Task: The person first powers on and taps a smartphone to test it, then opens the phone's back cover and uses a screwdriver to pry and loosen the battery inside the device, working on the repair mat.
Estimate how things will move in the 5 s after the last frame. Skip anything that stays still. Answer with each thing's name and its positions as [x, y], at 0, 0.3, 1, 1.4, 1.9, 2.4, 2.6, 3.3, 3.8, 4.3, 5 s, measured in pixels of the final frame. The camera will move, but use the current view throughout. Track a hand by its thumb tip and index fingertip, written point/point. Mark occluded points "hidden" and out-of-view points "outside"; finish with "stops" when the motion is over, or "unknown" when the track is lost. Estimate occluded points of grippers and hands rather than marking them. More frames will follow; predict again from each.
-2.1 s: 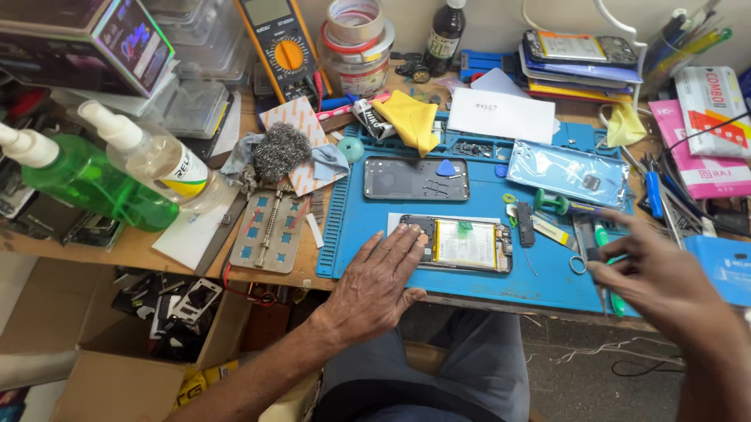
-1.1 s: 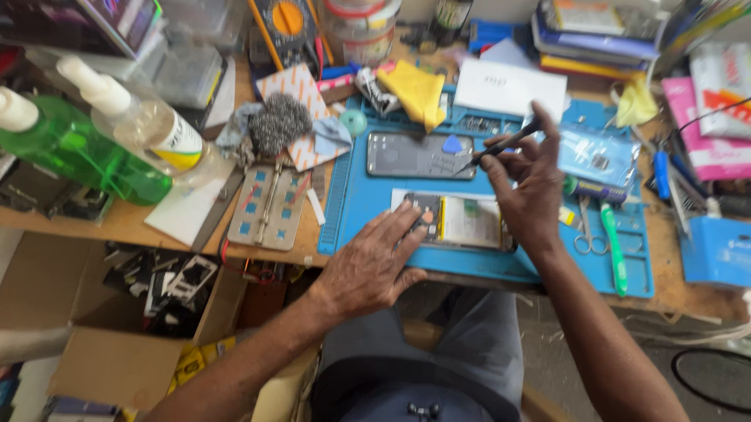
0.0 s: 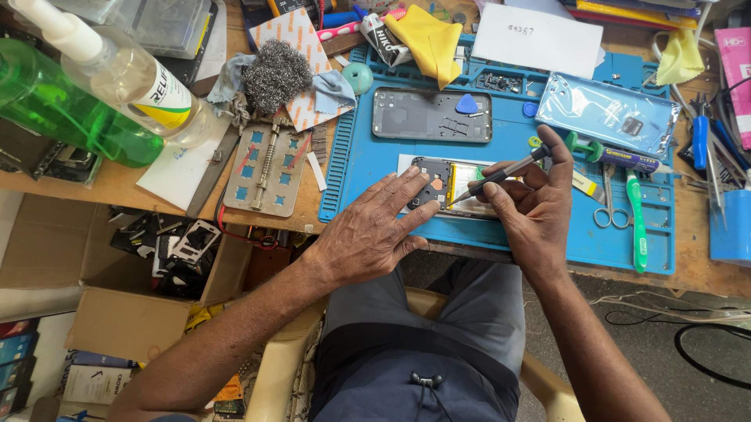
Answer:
black precision screwdriver: [500, 175] [501, 174] [504, 179] [500, 182] [476, 182] [480, 180] [477, 180] [544, 135] [499, 60] [485, 65] [506, 130]
left hand: [423, 244]/[437, 202] [422, 245]/[438, 202] [426, 246]/[438, 200] [426, 244]/[434, 202] [440, 202]/[447, 176] [430, 201]/[438, 181] [431, 201]/[439, 180] [431, 201]/[436, 167] stops
right hand: [489, 187]/[543, 130] [488, 188]/[542, 130] [491, 192]/[552, 135] [485, 197]/[541, 139] [454, 191]/[460, 148] [454, 181]/[472, 139] [452, 189]/[466, 144] [525, 144]/[583, 90] [488, 70]/[523, 6] [479, 69]/[512, 7] [504, 126]/[543, 81]

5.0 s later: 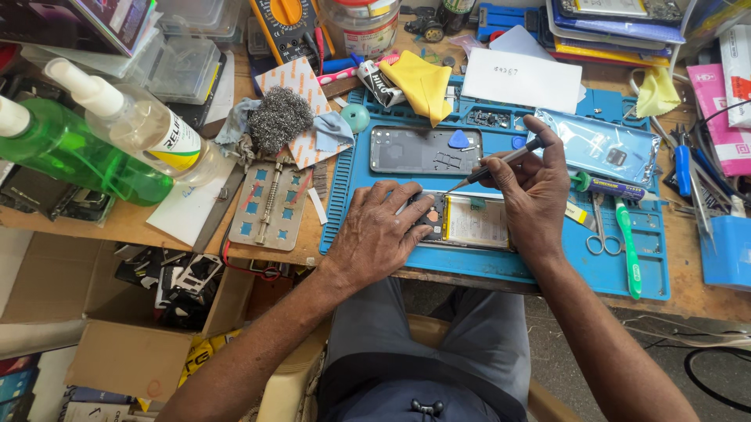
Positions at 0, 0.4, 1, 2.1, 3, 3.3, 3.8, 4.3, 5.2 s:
black precision screwdriver: [495, 165] [494, 169] [494, 170] [495, 180] [458, 171] [450, 175] [462, 168] [467, 176] [463, 137]
left hand: [427, 231]/[429, 197] [427, 231]/[429, 197] [427, 234]/[438, 202] [434, 233]/[433, 192] [430, 259]/[426, 207] [419, 239]/[430, 204] [411, 231]/[410, 188] [411, 235]/[406, 191] [411, 248]/[398, 188]
right hand: [493, 162]/[526, 121] [490, 166]/[523, 124] [489, 170]/[521, 126] [485, 189]/[521, 145] [450, 190]/[453, 144] [448, 192]/[439, 151] [446, 186]/[450, 140] [450, 190]/[467, 141] [459, 143]/[485, 91]

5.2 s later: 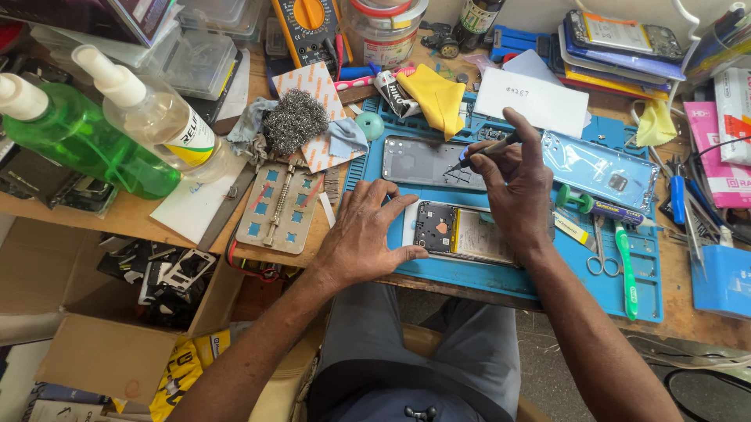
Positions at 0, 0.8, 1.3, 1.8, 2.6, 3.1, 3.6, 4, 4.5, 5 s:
black precision screwdriver: [481, 154] [474, 228] [471, 229] [474, 226] [481, 228] [481, 230] [480, 232] [481, 234] [481, 244] [465, 243]
left hand: [422, 259]/[412, 198] [412, 264]/[413, 216] [401, 283]/[410, 249] [411, 260]/[407, 244] [425, 255]/[418, 249] [424, 254]/[417, 248] [427, 257]/[417, 250] [428, 258]/[415, 251] [409, 254]/[417, 239] [402, 249]/[416, 226]
right hand: [475, 159]/[507, 111] [469, 232]/[506, 186] [467, 234]/[504, 191] [477, 227]/[515, 181] [478, 232]/[520, 191] [479, 235]/[525, 194] [477, 237]/[524, 195] [473, 239]/[519, 198] [470, 251]/[515, 213] [451, 249]/[479, 208]

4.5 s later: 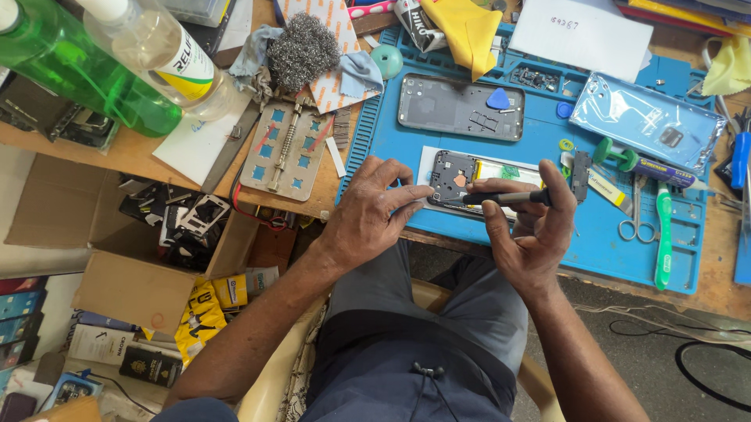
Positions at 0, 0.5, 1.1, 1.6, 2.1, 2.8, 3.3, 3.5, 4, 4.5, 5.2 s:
black precision screwdriver: [502, 198] [484, 195] [456, 188] [452, 174] [461, 181] [511, 155] [534, 97] [529, 94] [521, 125] [499, 132] [494, 136]
left hand: [421, 207]/[431, 190] [414, 201]/[431, 175] [422, 212]/[439, 154] [427, 212]/[442, 146] [429, 212]/[444, 143] [427, 211]/[439, 147] [428, 203]/[434, 134] [429, 202]/[435, 132] [423, 181]/[427, 147] [426, 165]/[425, 156] [411, 176]/[437, 158]
right hand: [489, 205]/[547, 163] [468, 203]/[505, 155] [445, 202]/[442, 161] [449, 201]/[445, 150] [443, 192]/[456, 138] [489, 164]/[528, 115] [522, 105]/[572, 41] [512, 108]/[559, 45] [511, 127]/[566, 71] [494, 134]/[538, 81] [490, 140]/[533, 85]

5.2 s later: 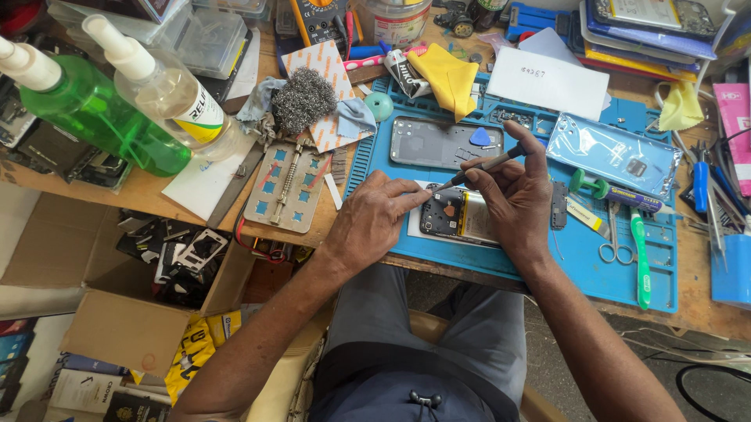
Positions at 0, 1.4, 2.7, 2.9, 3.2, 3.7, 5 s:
black precision screwdriver: [476, 170] [453, 165] [449, 161] [451, 161] [450, 162] [513, 137] [478, 179]
left hand: [404, 207]/[427, 190] [424, 242]/[421, 160] [425, 242]/[419, 161] [426, 244]/[421, 162] [424, 243]/[421, 163] [427, 226]/[409, 154] [403, 204]/[413, 176]
right hand: [473, 173]/[507, 126] [442, 175]/[453, 128] [434, 181]/[439, 125] [437, 180]/[446, 123] [440, 184]/[439, 132] [502, 139]/[547, 88] [468, 183]/[501, 133]

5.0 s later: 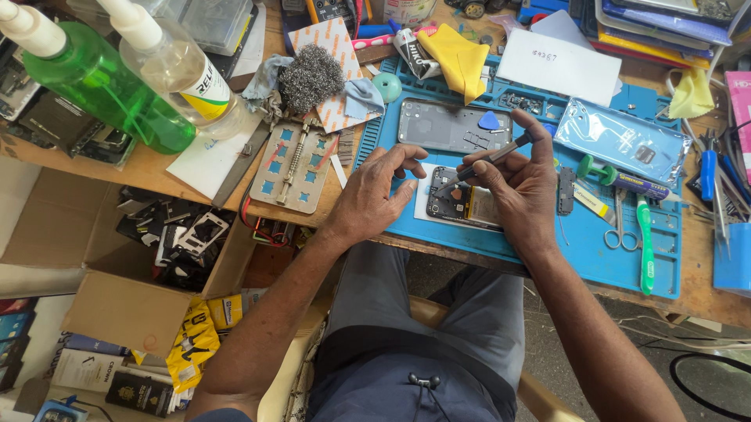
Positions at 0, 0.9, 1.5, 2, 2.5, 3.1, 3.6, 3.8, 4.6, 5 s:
black precision screwdriver: [488, 161] [489, 162] [488, 162] [450, 183] [458, 165] [468, 161] [457, 172] [532, 146] [628, 233] [669, 238]
left hand: [412, 185]/[422, 157] [418, 206]/[429, 168] [418, 205]/[427, 171] [429, 224]/[429, 159] [422, 216]/[431, 152] [419, 202]/[424, 165] [417, 199]/[425, 159] [433, 226]/[444, 166] [486, 133]/[505, 122] [483, 131]/[499, 131]
right hand: [478, 165]/[513, 114] [479, 165]/[516, 115] [479, 166]/[517, 116] [452, 200]/[447, 160] [440, 181]/[447, 133] [443, 171]/[468, 118] [446, 188]/[452, 141] [493, 166]/[553, 107] [641, 225]/[706, 198] [675, 221]/[690, 195]

